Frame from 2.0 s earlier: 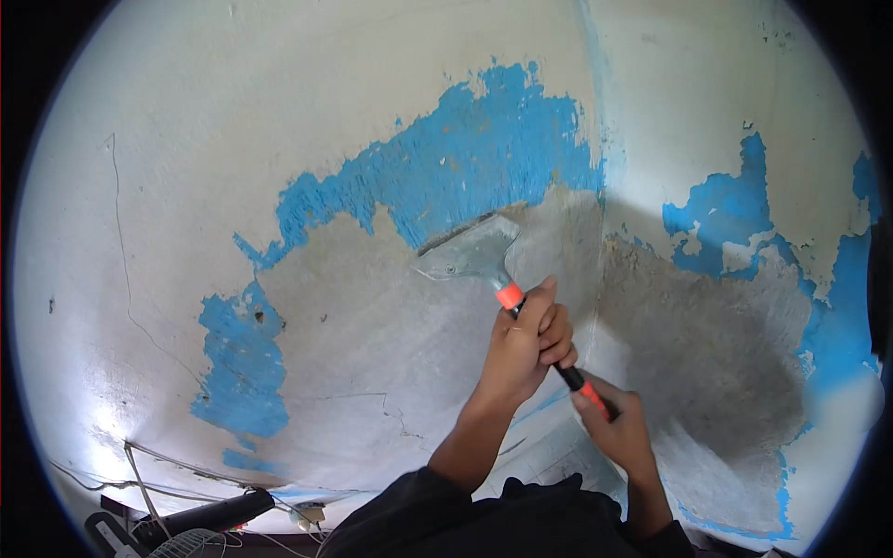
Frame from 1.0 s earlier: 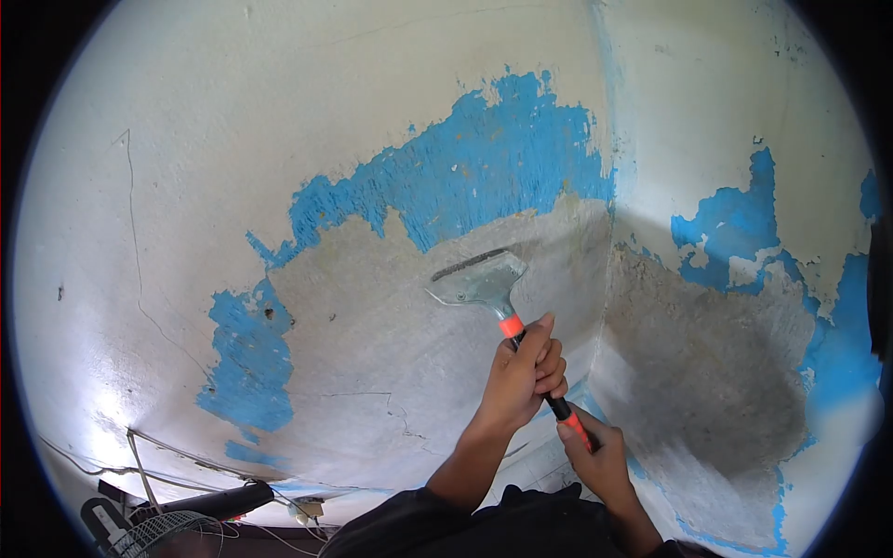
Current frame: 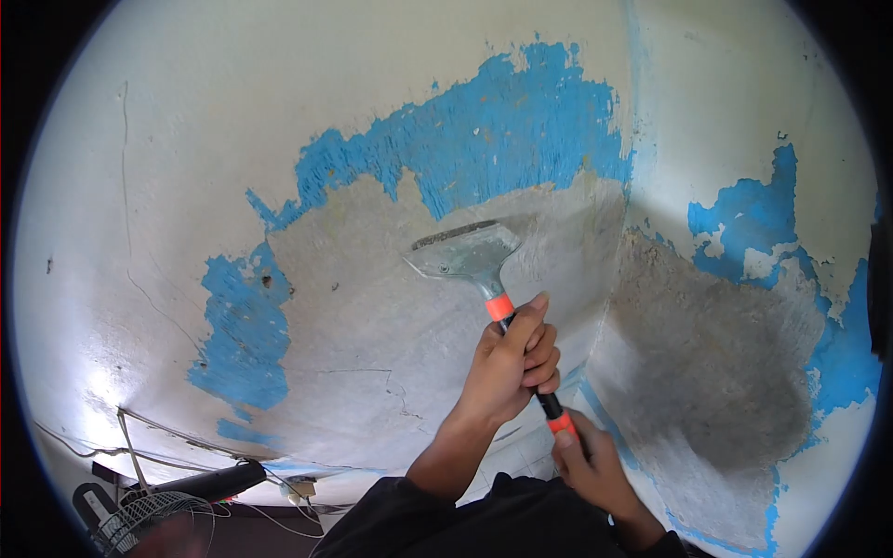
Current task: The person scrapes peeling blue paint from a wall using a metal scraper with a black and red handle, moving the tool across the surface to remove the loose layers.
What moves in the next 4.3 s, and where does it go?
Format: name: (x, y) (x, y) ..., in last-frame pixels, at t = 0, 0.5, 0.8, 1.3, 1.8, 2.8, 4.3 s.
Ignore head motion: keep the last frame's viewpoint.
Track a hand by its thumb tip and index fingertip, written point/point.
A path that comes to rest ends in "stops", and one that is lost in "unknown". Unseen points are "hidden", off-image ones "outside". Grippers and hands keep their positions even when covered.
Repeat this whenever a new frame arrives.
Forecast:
metal scraper with black and red handle: (500, 308) (472, 320) (468, 322) (469, 321) (528, 293) (577, 281) (582, 283)
left hand: (539, 297)/(524, 344) (507, 306)/(489, 354) (499, 310)/(483, 361) (498, 308)/(481, 356) (562, 281)/(543, 323) (612, 269)/(597, 307) (614, 263)/(602, 301)
right hand: (557, 435)/(551, 417) (519, 448)/(508, 440) (516, 450)/(508, 434) (514, 441)/(509, 430) (559, 427)/(569, 390) (611, 394)/(622, 368) (614, 384)/(628, 357)

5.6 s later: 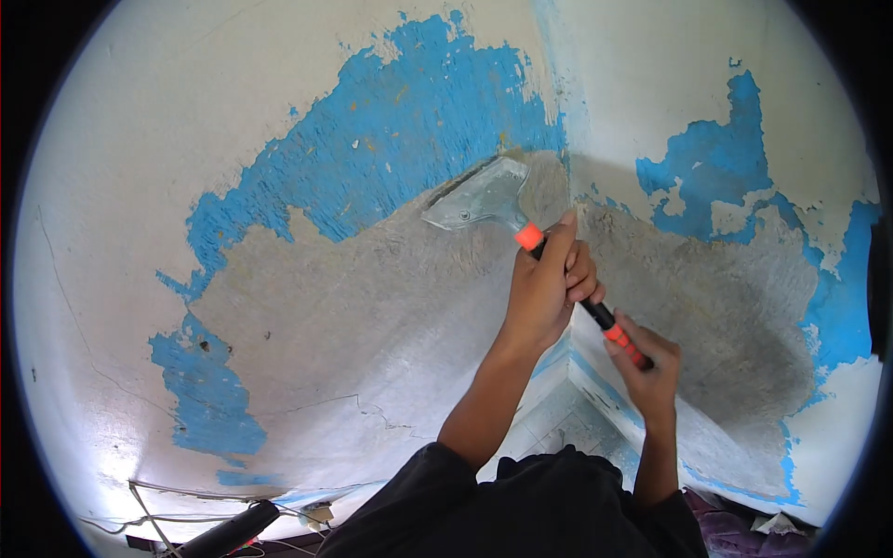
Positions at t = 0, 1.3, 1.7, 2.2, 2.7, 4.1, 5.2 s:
metal scraper with black and red handle: (530, 239) (532, 250) (534, 240) (536, 248) (536, 233) (498, 274) (497, 259)
left hand: (568, 218)/(563, 265) (567, 230)/(562, 275) (571, 218)/(566, 266) (572, 226)/(566, 273) (574, 210)/(570, 258) (533, 250)/(529, 300) (536, 237)/(526, 291)
right hand: (608, 346)/(619, 310) (601, 360)/(612, 327) (612, 352)/(624, 317) (612, 348)/(621, 316) (616, 341)/(625, 307) (586, 386)/(594, 356) (588, 377)/(597, 347)

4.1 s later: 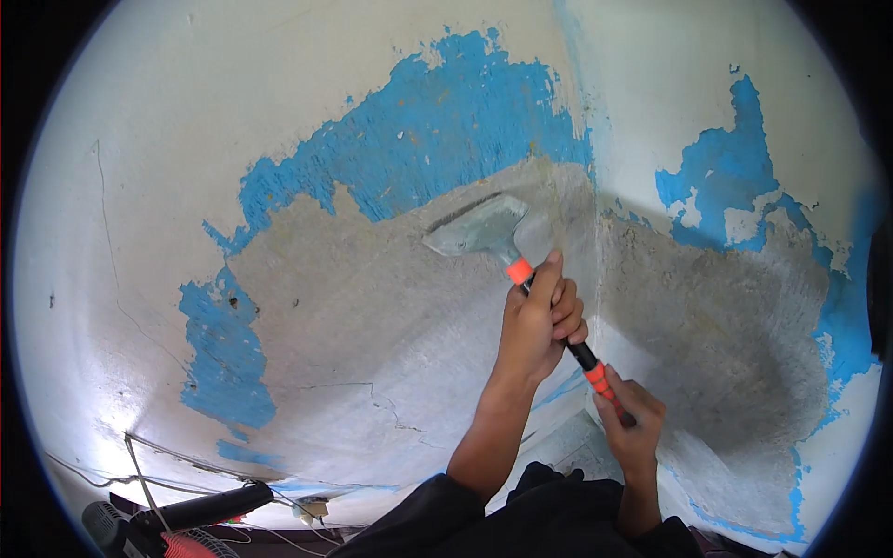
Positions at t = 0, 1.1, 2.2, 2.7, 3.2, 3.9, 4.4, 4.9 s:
metal scraper with black and red handle: (520, 272) (520, 257) (528, 268) (521, 287) (514, 289) (509, 286) (508, 292) (506, 281)
left hand: (554, 248)/(547, 296) (557, 236)/(545, 286) (564, 250)/(555, 296) (555, 270)/(547, 312) (548, 271)/(541, 315) (544, 267)/(536, 311) (542, 272)/(534, 319) (539, 265)/(529, 313)
right hand: (599, 394)/(608, 363) (601, 384)/(611, 353) (599, 392)/(610, 362) (595, 399)/(605, 373) (588, 401)/(599, 372) stops

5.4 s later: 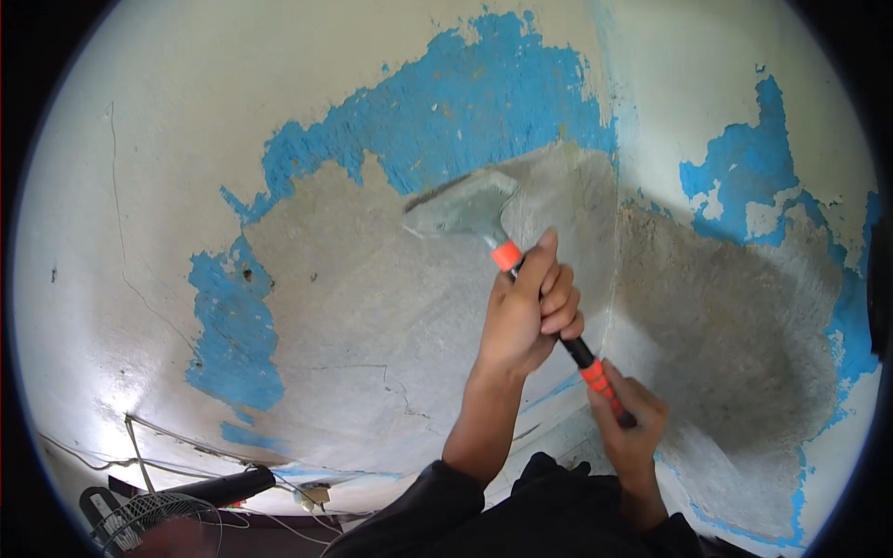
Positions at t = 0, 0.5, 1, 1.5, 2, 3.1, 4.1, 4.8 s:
metal scraper with black and red handle: (508, 257) (499, 274) (480, 271) (473, 278) (467, 271) (466, 277) (395, 272) (396, 274)
left hand: (546, 234)/(542, 285) (538, 251)/(531, 303) (457, 285)/(510, 275) (446, 285)/(496, 302) (439, 271)/(489, 295) (445, 277)/(489, 299) (369, 281)/(422, 285) (373, 281)/(424, 282)
right hand: (593, 395)/(607, 360) (585, 403)/(597, 372) (572, 413)/(585, 379) (554, 444)/(558, 399) (546, 438)/(545, 392) (533, 436)/(515, 408) (499, 434)/(481, 396) (514, 428)/(499, 391)

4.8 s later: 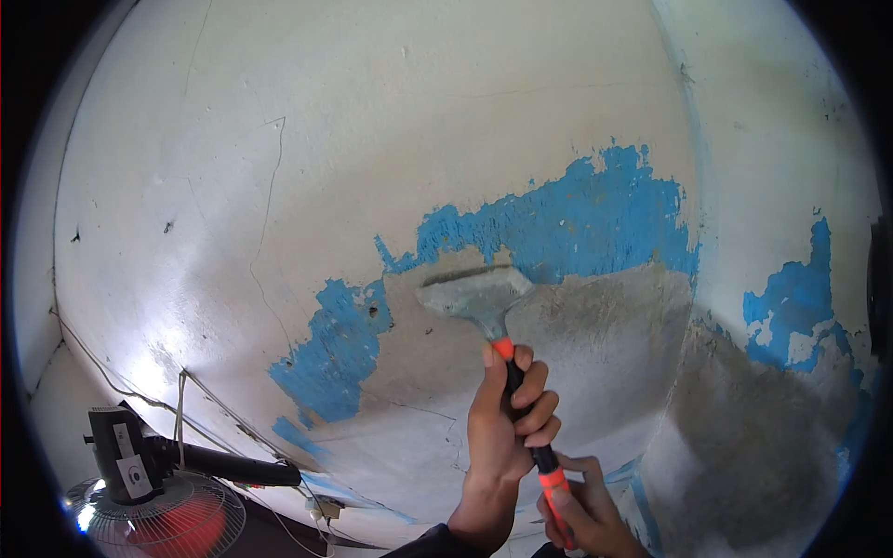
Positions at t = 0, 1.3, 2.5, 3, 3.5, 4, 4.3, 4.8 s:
metal scraper with black and red handle: (502, 349) (499, 328) (495, 342) (498, 344) (505, 354) (503, 352) (510, 346) (542, 367)
left hand: (485, 350)/(526, 362) (478, 328)/(522, 343) (468, 342)/(514, 358) (470, 344)/(516, 362) (481, 355)/(523, 373) (476, 353)/(518, 372) (481, 349)/(522, 369) (524, 363)/(552, 385)
right hand: (556, 492)/(552, 461) (558, 478)/(555, 441) (547, 490)/(553, 455) (545, 489)/(555, 459) (549, 490)/(548, 460) (540, 496)/(543, 463) (548, 487)/(558, 468) (570, 486)/(541, 518)

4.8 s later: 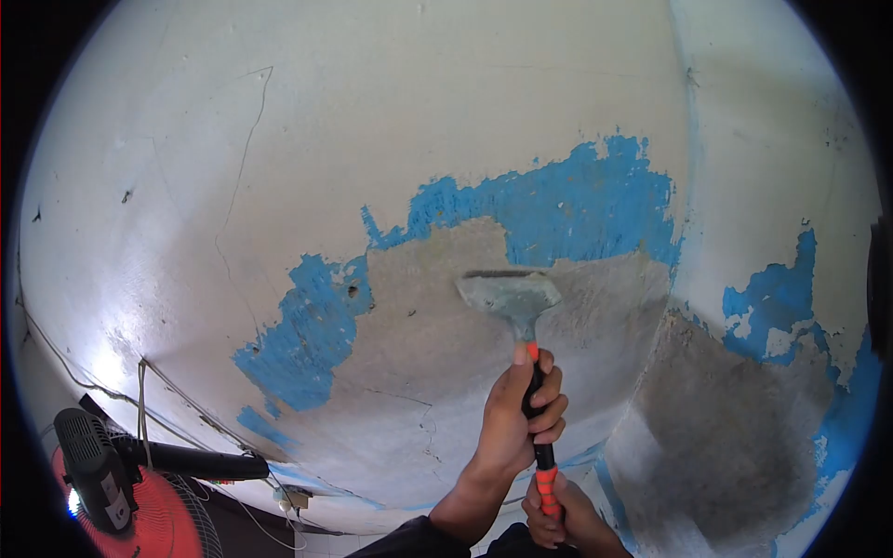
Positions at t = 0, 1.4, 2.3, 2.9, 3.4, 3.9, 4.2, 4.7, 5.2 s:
metal scraper with black and red handle: (532, 352) (475, 322) (482, 326) (474, 328) (474, 332) (470, 322) (472, 320) (465, 303) (489, 318)
left hand: (518, 348)/(546, 371) (437, 315)/(483, 338) (447, 322)/(492, 346) (439, 320)/(484, 349) (440, 334)/(480, 363) (429, 320)/(477, 353) (433, 317)/(479, 351) (427, 301)/(479, 332) (466, 314)/(509, 345)
right hand: (561, 472)/(532, 505) (541, 455)/(517, 497) (544, 458)/(515, 497) (533, 468)/(500, 498) (532, 478)/(504, 516) (529, 466)/(496, 506) (532, 458)/(498, 499) (533, 450)/(499, 494) (548, 448)/(514, 488)

